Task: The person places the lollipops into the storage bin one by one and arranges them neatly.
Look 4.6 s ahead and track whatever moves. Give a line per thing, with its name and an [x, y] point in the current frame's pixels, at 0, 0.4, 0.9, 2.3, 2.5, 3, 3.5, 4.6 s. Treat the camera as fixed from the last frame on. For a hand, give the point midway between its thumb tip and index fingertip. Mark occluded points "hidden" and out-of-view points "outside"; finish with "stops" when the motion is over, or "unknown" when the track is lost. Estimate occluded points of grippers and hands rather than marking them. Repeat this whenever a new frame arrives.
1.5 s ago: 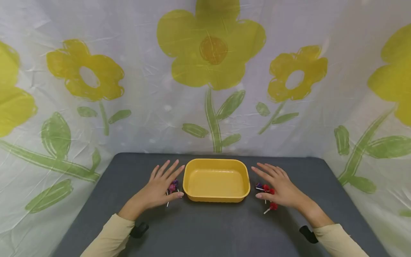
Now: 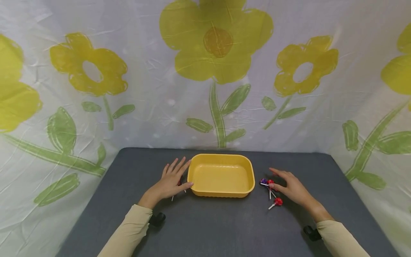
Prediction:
red lollipop with white stick: [270, 183] [270, 183] [270, 183] [270, 186] [270, 186] [270, 186] [269, 185] [268, 175]

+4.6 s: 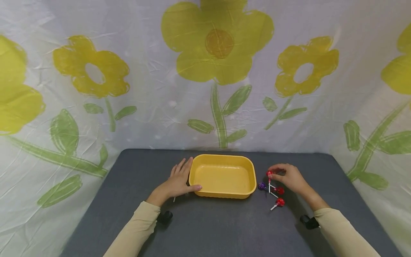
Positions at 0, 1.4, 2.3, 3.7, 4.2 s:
red lollipop with white stick: [270, 176] [252, 156] [229, 156] [210, 160] [209, 164]
right hand: [264, 173] [246, 154] [223, 154] [205, 158] [204, 162]

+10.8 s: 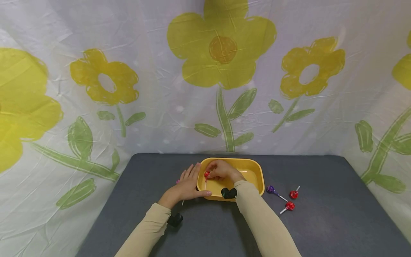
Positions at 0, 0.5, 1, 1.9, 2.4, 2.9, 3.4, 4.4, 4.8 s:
right hand: [203, 174] [203, 174] [204, 172] [214, 167] [222, 168] [240, 169] [261, 169] [269, 173] [270, 182]

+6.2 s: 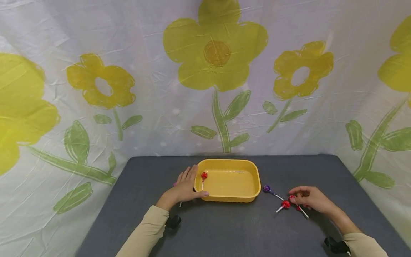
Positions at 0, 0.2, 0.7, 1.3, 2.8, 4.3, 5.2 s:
red lollipop with white stick: [293, 201] [294, 200] [294, 200] [292, 195] [265, 177] [239, 167] [228, 161]
right hand: [286, 195] [285, 196] [285, 197] [284, 193] [258, 175] [232, 165] [221, 158]

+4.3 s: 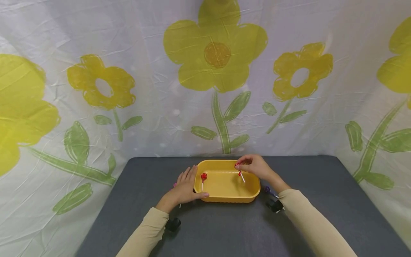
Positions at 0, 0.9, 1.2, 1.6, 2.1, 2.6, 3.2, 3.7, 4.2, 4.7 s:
red lollipop with white stick: [239, 168] [228, 162] [225, 161] [222, 164] [219, 165] [215, 168] [213, 172] [213, 169] [210, 166] [209, 172]
right hand: [232, 166] [221, 158] [218, 157] [216, 159] [213, 162] [209, 164] [208, 168] [208, 165] [205, 162] [204, 168]

